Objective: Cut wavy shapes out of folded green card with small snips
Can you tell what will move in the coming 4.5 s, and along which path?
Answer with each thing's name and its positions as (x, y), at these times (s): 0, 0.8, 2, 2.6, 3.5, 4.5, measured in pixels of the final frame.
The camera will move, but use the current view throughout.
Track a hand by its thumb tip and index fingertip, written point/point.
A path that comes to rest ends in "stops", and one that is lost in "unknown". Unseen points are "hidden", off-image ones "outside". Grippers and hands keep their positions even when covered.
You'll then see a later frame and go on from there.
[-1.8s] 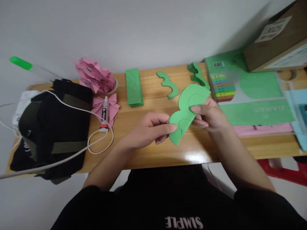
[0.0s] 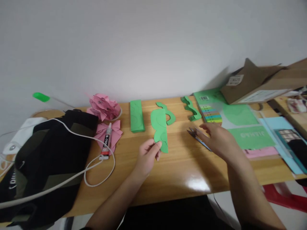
folded green card with scalloped edge and drawn curves: (160, 130) (157, 129) (169, 113) (164, 102) (167, 106) (166, 107)
small blue-handled snips: (199, 139) (196, 143) (190, 127) (187, 130) (186, 153) (185, 156)
left hand: (163, 142)/(158, 153) (162, 139)/(156, 150) (168, 131)/(164, 142) (168, 129)/(163, 144) (171, 135)/(164, 151) (169, 136)/(163, 154)
right hand: (195, 131)/(197, 131) (203, 147)/(195, 139) (173, 129)/(176, 137) (189, 122)/(173, 132) (183, 138)/(174, 157) (182, 141)/(174, 160)

